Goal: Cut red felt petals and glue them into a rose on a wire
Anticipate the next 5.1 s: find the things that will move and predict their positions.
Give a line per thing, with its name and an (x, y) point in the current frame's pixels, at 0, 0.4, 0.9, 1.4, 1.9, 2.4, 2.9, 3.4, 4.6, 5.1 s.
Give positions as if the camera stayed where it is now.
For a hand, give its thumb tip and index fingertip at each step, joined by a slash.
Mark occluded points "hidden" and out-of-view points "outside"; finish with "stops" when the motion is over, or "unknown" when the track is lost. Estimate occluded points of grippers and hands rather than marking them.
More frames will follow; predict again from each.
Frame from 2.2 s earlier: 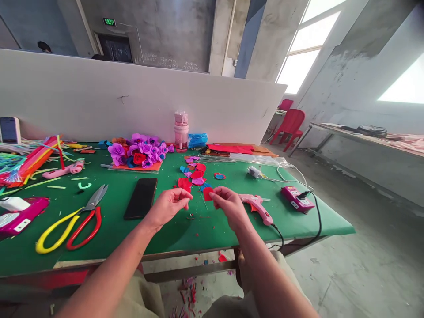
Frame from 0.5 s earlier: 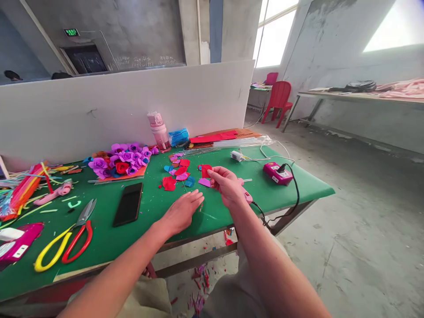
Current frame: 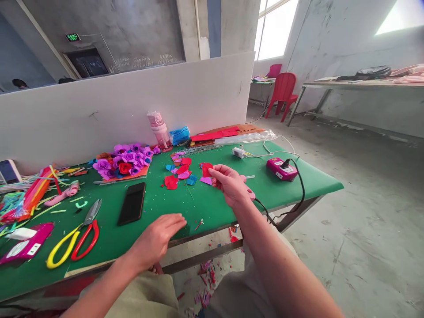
red felt petal: (207, 170) (201, 173) (201, 173) (200, 175) (201, 175) (199, 175) (200, 176) (195, 179) stops
left hand: (164, 233)/(188, 223) (170, 195)/(185, 192) (148, 195)/(164, 190) (164, 233)/(186, 216) (176, 248)/(205, 231) (184, 246)/(206, 235) (153, 230)/(174, 215) (142, 227)/(162, 213) (153, 266)/(178, 239) (146, 208)/(160, 195)
right hand: (209, 169)/(212, 173) (202, 170)/(207, 174) (202, 171)/(207, 176) (201, 173)/(206, 177) (202, 174)/(206, 177) (200, 175)/(205, 178) (201, 176)/(206, 179) (196, 178)/(202, 181) stops

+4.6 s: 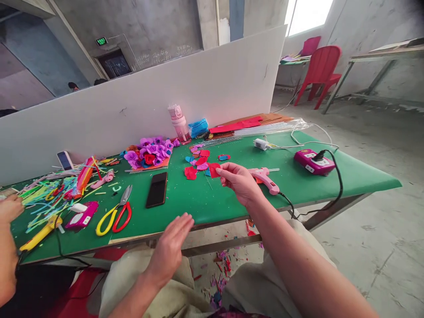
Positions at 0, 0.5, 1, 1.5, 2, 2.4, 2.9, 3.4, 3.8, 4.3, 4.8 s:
red felt petal: (214, 170) (215, 169) (225, 162) (222, 165) (221, 166) (220, 166) (224, 167) (213, 169) (199, 174) (191, 189) (195, 192)
left hand: (176, 244)/(198, 224) (168, 195)/(180, 184) (179, 210)/(199, 197) (190, 213)/(212, 198) (199, 222)/(224, 207) (209, 225)/(236, 210) (185, 233)/(207, 216) (197, 240)/(213, 244) (184, 173)/(187, 177) (193, 182)/(194, 185) (195, 186)/(192, 192)
right hand: (215, 170)/(220, 174) (217, 168)/(222, 172) (228, 162)/(230, 166) (224, 164)/(228, 167) (224, 164)/(228, 168) (224, 164)/(227, 167) (227, 164)/(230, 168) (214, 169)/(218, 173) (201, 174)/(205, 177) (191, 185)/(195, 188) (203, 185)/(201, 184)

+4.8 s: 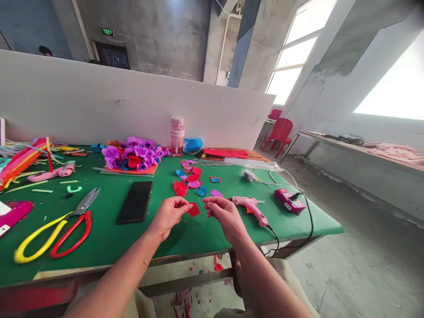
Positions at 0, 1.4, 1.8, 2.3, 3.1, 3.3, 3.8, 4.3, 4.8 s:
red felt petal: (193, 210) (192, 204) (192, 206) (191, 213) (190, 221) (194, 219) (197, 222) stops
left hand: (197, 204)/(189, 209) (192, 199)/(184, 204) (192, 201)/(184, 205) (193, 206)/(183, 211) (193, 215)/(188, 218) (197, 214)/(191, 216) (201, 214)/(195, 217) stops
right hand: (206, 204)/(203, 203) (211, 212)/(207, 208) (202, 223)/(200, 225) (201, 228)/(195, 232) (192, 264)/(185, 269) (201, 241)/(195, 243) (209, 232)/(205, 232) (214, 232)/(213, 234) (212, 227)/(202, 223)

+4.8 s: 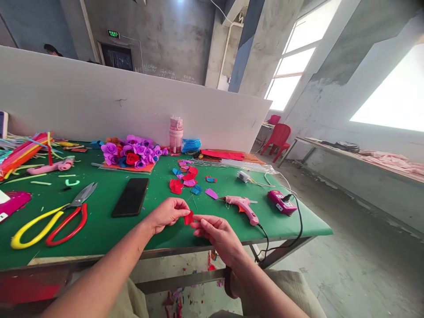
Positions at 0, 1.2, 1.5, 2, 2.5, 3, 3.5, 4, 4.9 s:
red felt petal: (189, 218) hidden hidden hidden hidden hidden (189, 215) (189, 214) (189, 209)
left hand: (195, 211)/(188, 213) (204, 216)/(201, 219) (204, 216)/(199, 220) (203, 213)/(197, 217) (204, 219)/(200, 224) (202, 218)/(199, 220) (179, 259)/(187, 267) (183, 212)/(185, 213) (191, 209)/(188, 209)
right hand: (202, 221)/(193, 218) (203, 215)/(203, 224) (203, 215)/(204, 224) (204, 215)/(205, 223) (201, 221)/(204, 228) (207, 216)/(207, 218) (221, 223)/(216, 218) (202, 206)/(197, 201) (190, 212)/(193, 218)

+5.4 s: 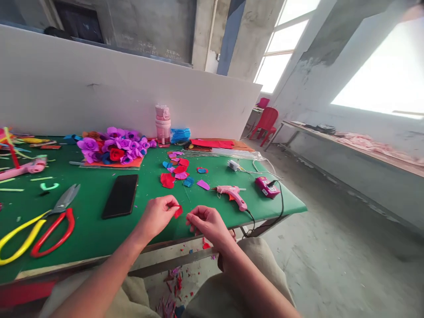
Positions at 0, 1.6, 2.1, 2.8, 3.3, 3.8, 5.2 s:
red felt petal: (178, 212) (170, 213) stops
pink hot glue gun: (233, 194) (192, 204) (190, 204) (187, 206) (188, 205) (191, 203) (226, 191)
left hand: (180, 208)/(178, 213) (168, 211)/(171, 214) (167, 212)/(171, 214) (167, 212)/(170, 215) (168, 212)/(171, 215) (169, 212)/(171, 215) (172, 208)/(169, 211)
right hand: (191, 211)/(193, 217) (194, 212)/(197, 216) (194, 212)/(194, 212) (192, 213)/(197, 217) (193, 212)/(198, 216) (195, 210)/(200, 213) (227, 192)/(230, 201)

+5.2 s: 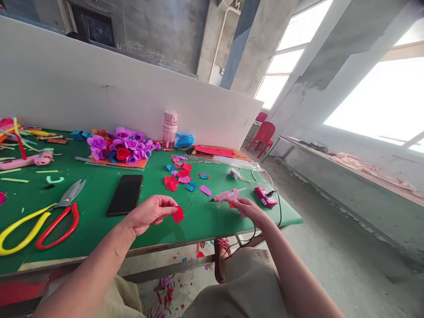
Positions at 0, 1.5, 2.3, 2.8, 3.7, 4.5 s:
red felt petal: (178, 215) (187, 185) (189, 187) (187, 188) stops
left hand: (180, 208)/(176, 212) (182, 199)/(179, 204) (184, 199)/(181, 203) (185, 200)/(182, 204) stops
right hand: (231, 198)/(232, 207) (192, 184)/(186, 190) (194, 186)/(188, 191) (192, 187)/(188, 196) (191, 187)/(184, 192) (188, 189)/(184, 192)

